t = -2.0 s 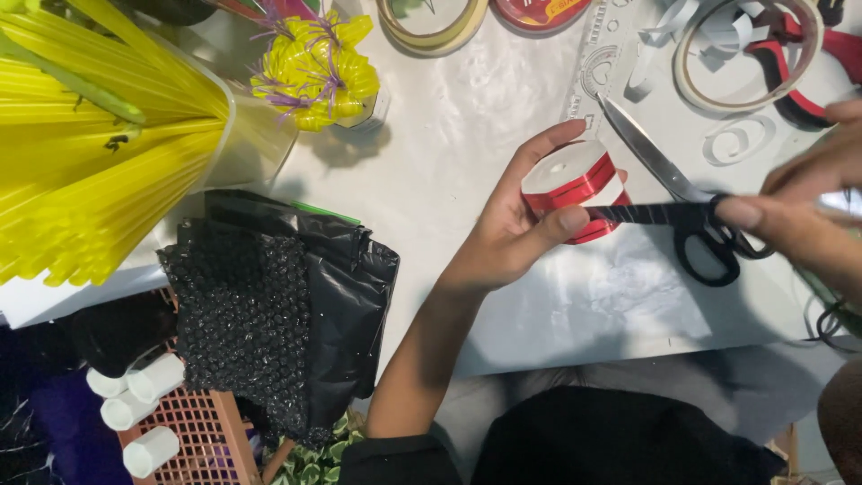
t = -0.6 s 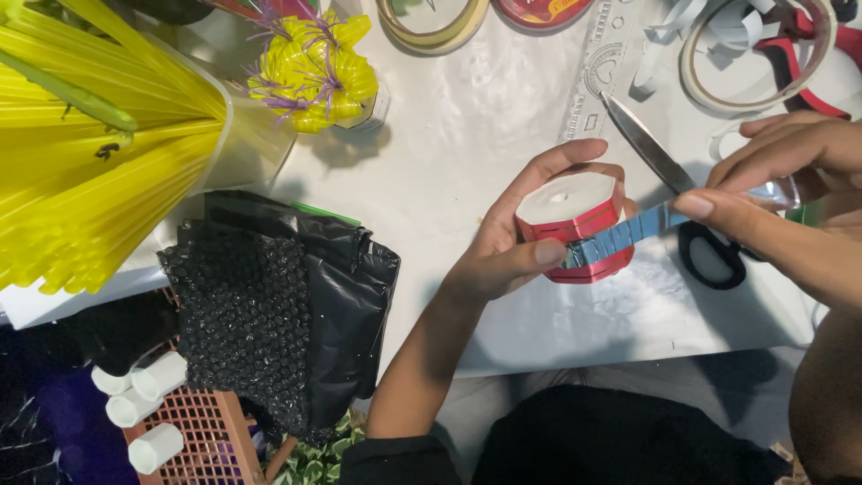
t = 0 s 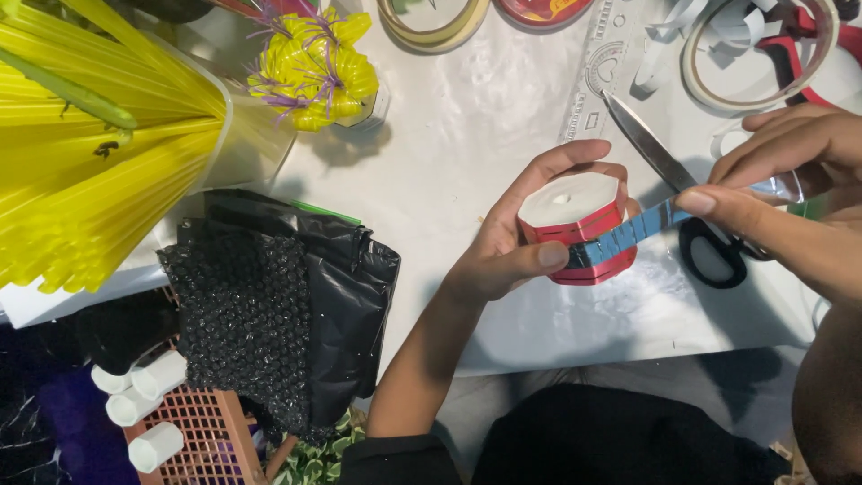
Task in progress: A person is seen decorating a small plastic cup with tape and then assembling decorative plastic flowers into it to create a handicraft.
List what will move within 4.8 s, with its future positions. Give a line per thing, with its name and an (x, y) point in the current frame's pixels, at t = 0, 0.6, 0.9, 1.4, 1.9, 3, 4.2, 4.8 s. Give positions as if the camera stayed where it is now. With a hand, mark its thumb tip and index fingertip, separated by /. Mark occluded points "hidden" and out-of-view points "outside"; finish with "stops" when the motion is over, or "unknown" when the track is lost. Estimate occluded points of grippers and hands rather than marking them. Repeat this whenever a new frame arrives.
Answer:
shiny silver ribbon strip: (636, 230) (645, 231) (641, 230) (638, 229) (628, 233) (623, 224) (622, 228) (608, 240)
left hand: (564, 252)/(602, 148) (565, 243)/(600, 145) (561, 241)/(598, 142) (566, 251)/(604, 147) (570, 294)/(598, 142) (604, 257)/(589, 155) (591, 244)/(598, 149) (572, 251)/(601, 149)
right hand: (687, 201)/(724, 180) (719, 197)/(691, 208) (713, 201)/(721, 200) (688, 194)/(723, 184) (655, 192)/(683, 190) (657, 202)/(690, 194) (656, 206)/(692, 203) (629, 209)/(672, 211)

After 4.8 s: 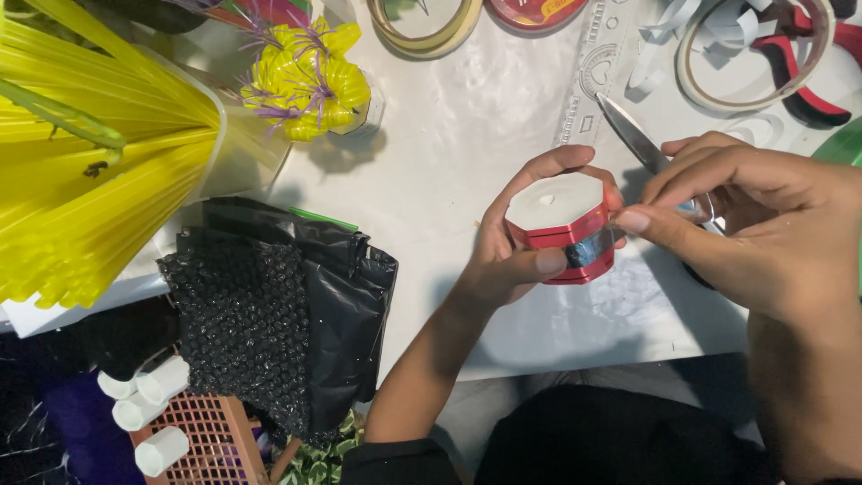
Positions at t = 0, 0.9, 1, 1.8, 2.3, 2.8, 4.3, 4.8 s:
white octagonal cup with red bands: (562, 225) (550, 226) (553, 225) (564, 212) (563, 213) (558, 216) (584, 206) (576, 213)
shiny silver ribbon strip: (597, 245) (583, 251) (588, 247) (602, 239) (596, 234) (585, 241) (612, 224) (606, 228)
left hand: (560, 258)/(589, 154) (577, 270)/(583, 161) (582, 265)/(586, 160) (597, 243)/(590, 148) (578, 234)/(589, 148) (570, 244)/(586, 147) (587, 221)/(568, 124) (589, 226)/(584, 141)
right hand: (618, 214)/(660, 216) (598, 222)/(630, 216) (595, 229)/(632, 227) (600, 231)/(629, 222) (615, 221)/(626, 214) (594, 229)/(612, 220) (638, 207)/(650, 185) (618, 213)/(638, 207)

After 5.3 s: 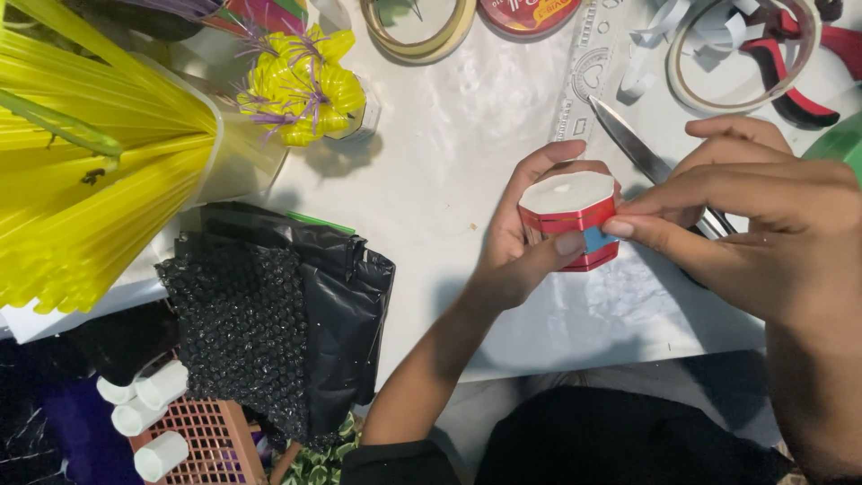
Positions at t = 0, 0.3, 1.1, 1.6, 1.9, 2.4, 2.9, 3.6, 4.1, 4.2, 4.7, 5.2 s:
white octagonal cup with red bands: (568, 218) (567, 217) (556, 211) (554, 202) (564, 202) (557, 205) (554, 207) (555, 217) (558, 221) (558, 221) (542, 220) (558, 216)
shiny silver ribbon strip: (597, 238) (592, 239) (598, 233) (599, 229) (606, 239) (602, 235) (612, 234) (615, 248) (600, 242) (599, 242) (591, 239) (607, 251)
left hand: (583, 235)/(581, 148) (578, 238)/(576, 147) (601, 242)/(563, 159) (593, 243)/(553, 140) (598, 253)/(583, 151) (574, 238)/(576, 133) (587, 244)/(577, 140) (586, 276)/(581, 144) (588, 272)/(583, 148) (587, 271)/(582, 150) (595, 264)/(556, 176) (602, 263)/(578, 152)
right hand: (600, 223)/(630, 216) (596, 222)/(628, 216) (601, 230)/(617, 194) (602, 235)/(630, 217) (607, 240)/(644, 228) (632, 234)/(643, 220) (643, 227)/(648, 202) (656, 244)/(654, 216) (621, 212)/(632, 204) (617, 208)/(630, 204) (599, 232)/(615, 223) (619, 260)/(647, 223)

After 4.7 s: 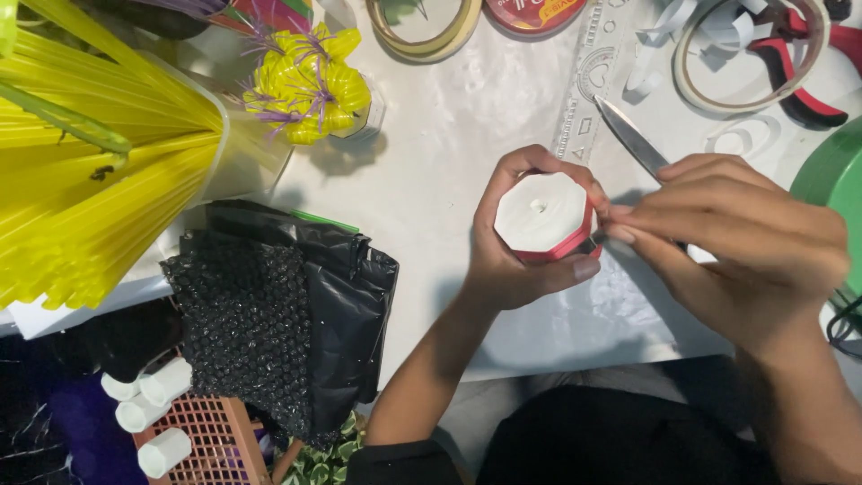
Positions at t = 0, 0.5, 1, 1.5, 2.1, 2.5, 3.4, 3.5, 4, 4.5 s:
white octagonal cup with red bands: (545, 220) (561, 215) (549, 234) (550, 234) (554, 233) (551, 229) (549, 185) (554, 177) (554, 150) (498, 137)
shiny silver ribbon strip: (594, 238) (610, 251) (597, 241) (598, 242) (589, 262) (568, 250) (551, 176) (543, 161) (542, 180) (491, 153)
left hand: (598, 264)/(560, 176) (605, 263)/(582, 152) (579, 277)/(551, 183) (583, 281)/(550, 187) (577, 279)/(556, 187) (544, 256)/(568, 157) (491, 157)/(542, 123) (484, 156)/(544, 118) (569, 193)/(516, 119) (510, 152)/(445, 108)
right hand: (603, 232)/(619, 223) (622, 260)/(651, 223) (614, 261)/(625, 242) (620, 248)/(619, 242) (597, 256)/(608, 238) (588, 240)/(613, 197) (573, 214)/(566, 149) (587, 186)/(580, 126) (586, 101)/(569, 133) (505, 166)/(503, 72)

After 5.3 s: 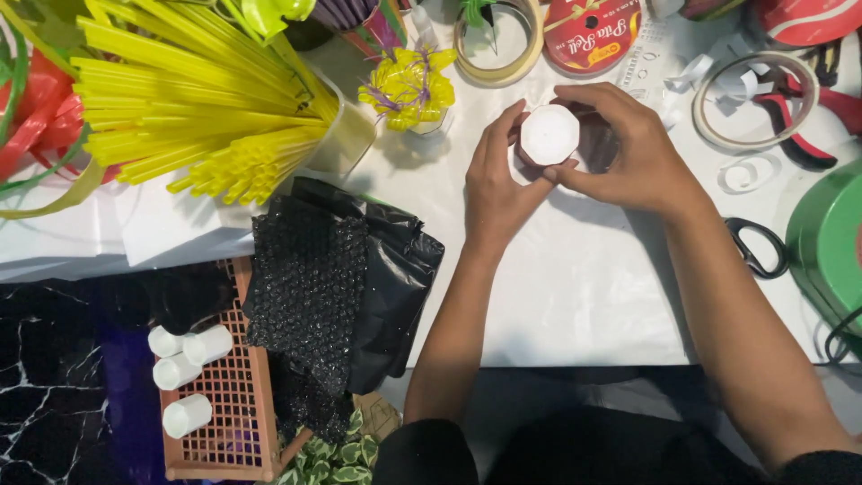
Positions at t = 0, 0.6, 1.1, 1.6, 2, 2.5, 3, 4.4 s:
white octagonal cup with red bands: (548, 137) (557, 138) (582, 152) (583, 145) (579, 139) (581, 142) (573, 140) (594, 155)
left hand: (569, 163)/(520, 104) (554, 164)/(535, 111) (576, 175)/(560, 147) (581, 156)/(564, 136) (581, 156)/(555, 126) (584, 154)/(558, 129) (578, 156)/(543, 122) (589, 167)/(575, 134)
right hand: (559, 164)/(559, 93) (548, 167)/(561, 100) (553, 198)/(565, 106) (572, 157)/(576, 102) (635, 105)/(601, 78) (578, 135)/(593, 112) (665, 77)/(657, 126) (582, 126)/(593, 125)

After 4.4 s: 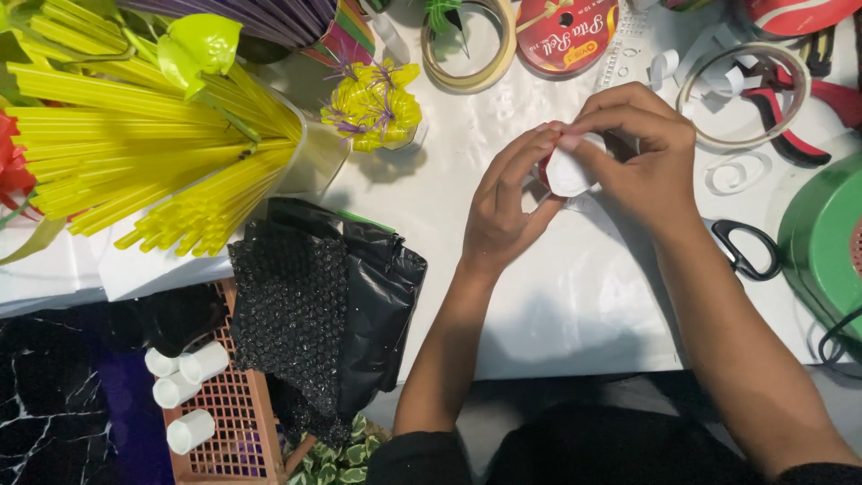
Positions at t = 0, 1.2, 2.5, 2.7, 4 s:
white octagonal cup with red bands: (571, 164) (557, 126) (553, 136) (554, 136) (544, 146)
shiny silver ribbon strip: hidden (564, 133) hidden hidden (557, 167)
left hand: (568, 174)/(548, 147) (509, 158)/(480, 113) (536, 172)/(515, 132) (535, 171)/(516, 132) (539, 169)/(534, 170)
right hand: (557, 134)/(568, 133) (571, 143)/(567, 100) (543, 171)/(558, 114) (544, 172)/(557, 113) (571, 144)/(552, 163)

